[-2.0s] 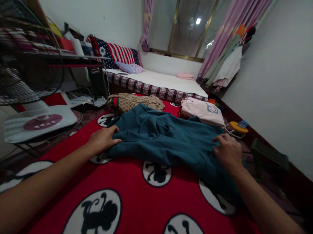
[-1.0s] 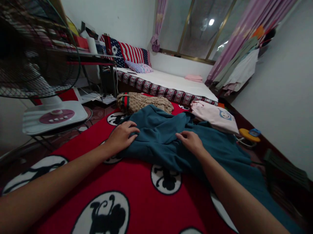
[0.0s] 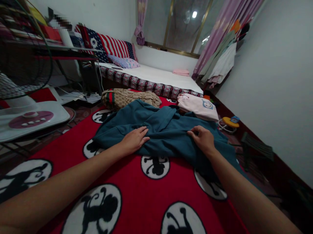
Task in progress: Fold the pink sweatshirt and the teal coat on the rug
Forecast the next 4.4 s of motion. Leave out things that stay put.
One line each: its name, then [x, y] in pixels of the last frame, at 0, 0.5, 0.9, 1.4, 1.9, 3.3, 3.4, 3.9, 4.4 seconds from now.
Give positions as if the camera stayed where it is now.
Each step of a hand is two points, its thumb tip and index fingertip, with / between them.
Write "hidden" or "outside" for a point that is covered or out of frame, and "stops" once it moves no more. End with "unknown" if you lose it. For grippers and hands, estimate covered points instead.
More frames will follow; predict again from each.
teal coat: [165, 133] [163, 132] [163, 134] [159, 131] [162, 131] [166, 136] [165, 134] [170, 134] [166, 148]
left hand: [150, 139]/[150, 131] [150, 151]/[159, 143] [152, 154]/[156, 159] [181, 149]/[184, 131] [201, 149]/[200, 128] [194, 180]/[211, 156] [180, 168]/[191, 149] [179, 158]/[166, 158] [161, 184]/[161, 175]
right hand: [188, 132]/[190, 134] [192, 138]/[192, 135] [235, 157]/[235, 153] [226, 160]/[235, 145] [229, 146]/[228, 143] [282, 201]/[253, 187] outside/[271, 200] [297, 208]/[289, 194] [267, 212]/[264, 214]

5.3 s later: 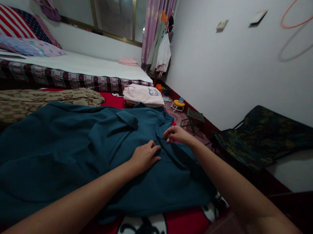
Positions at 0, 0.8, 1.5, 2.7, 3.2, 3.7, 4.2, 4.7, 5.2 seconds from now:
teal coat: [108, 155] [108, 157] [109, 154] [103, 145] [105, 140] [105, 136] [107, 140] [112, 137] [112, 137]
left hand: [159, 158]/[162, 148] [159, 158]/[159, 159] [144, 167]/[150, 157] [50, 97]/[46, 90] [110, 126]/[111, 113] [92, 160]/[110, 143] [82, 179]/[101, 168] [139, 155]/[141, 140] [140, 156]/[140, 141]
right hand: [169, 138]/[163, 137] [169, 132]/[169, 134] [187, 147]/[187, 140] unknown

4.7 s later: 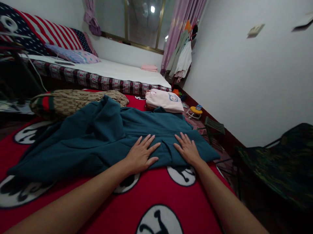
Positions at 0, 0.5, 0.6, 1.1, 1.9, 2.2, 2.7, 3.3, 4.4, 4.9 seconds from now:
left hand: [159, 159]/[161, 144] [160, 160]/[160, 144] [156, 163]/[158, 147] [100, 155]/[108, 141] [118, 103]/[112, 107] [123, 101]/[125, 98] [99, 129]/[105, 122] [105, 154]/[110, 134] [96, 142]/[104, 138] [90, 130]/[94, 129]
right hand: [174, 145]/[175, 136] [158, 137]/[157, 131] [156, 138]/[155, 132] [158, 137]/[156, 133] [158, 137]/[157, 134] [158, 137]/[157, 134] [161, 134]/[161, 129] [135, 141]/[135, 120] [160, 130]/[166, 120] unknown

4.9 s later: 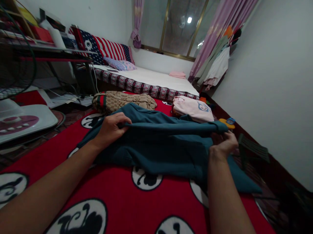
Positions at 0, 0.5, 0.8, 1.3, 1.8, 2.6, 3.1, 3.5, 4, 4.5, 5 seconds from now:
teal coat: [162, 143] [161, 143] [161, 143] [161, 143] [161, 143] [161, 142] [160, 143] [160, 142] [160, 142] [156, 142] [157, 143]
left hand: [129, 126]/[131, 126] [133, 160]/[133, 161] [140, 141]/[140, 138] [129, 144]/[123, 141] [130, 138]/[123, 140] [125, 153]/[125, 152] [119, 160]/[118, 164] [141, 171]/[144, 170] [161, 141]/[163, 131] [169, 147]/[168, 135] [175, 161]/[171, 142]

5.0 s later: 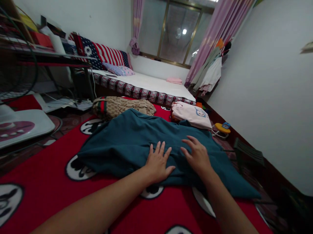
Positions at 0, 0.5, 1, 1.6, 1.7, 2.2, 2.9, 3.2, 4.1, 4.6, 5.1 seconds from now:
teal coat: [157, 150] [162, 148] [161, 149] [161, 153] [161, 153] [162, 151] [159, 150] [162, 149] [161, 161] stops
left hand: [176, 167]/[171, 148] [170, 162]/[166, 154] [131, 160]/[132, 150] [154, 119]/[152, 118] [156, 122]/[155, 121] [160, 114]/[162, 110] [148, 146]/[150, 135] [138, 156]/[147, 145] [95, 178]/[125, 173] [148, 128]/[150, 123] [158, 123]/[156, 112]
right hand: [183, 148]/[182, 142] [168, 148]/[169, 141] [167, 148]/[168, 142] [168, 148]/[168, 143] [168, 148]/[168, 142] [168, 148]/[168, 142] [168, 148]/[168, 142] [181, 169]/[179, 151] [230, 206]/[211, 196] [172, 151]/[170, 148] [175, 150]/[172, 150]

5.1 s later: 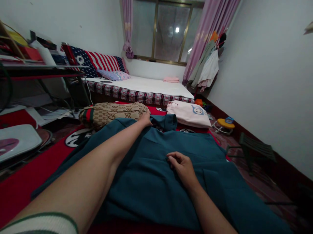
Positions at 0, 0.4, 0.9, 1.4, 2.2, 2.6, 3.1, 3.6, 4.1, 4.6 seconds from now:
teal coat: [154, 170] [151, 175] [151, 178] [151, 184] [149, 178] [146, 177] [146, 175] [146, 179] stops
left hand: [152, 126]/[150, 114] [153, 123]/[161, 118] [135, 204]/[146, 200] [105, 152]/[115, 132] [123, 140]/[134, 133] [132, 147]/[144, 133] [142, 133]/[148, 130] [125, 156]/[130, 153] [155, 174]/[162, 151] [165, 159]/[167, 145]
right hand: [168, 157]/[166, 157] [190, 146]/[183, 143] [164, 155]/[167, 147] [217, 183]/[215, 199] [202, 143]/[197, 131] [203, 140]/[196, 131] [200, 138]/[197, 134] [231, 167]/[224, 167] [200, 164]/[192, 156] [208, 154]/[204, 150]

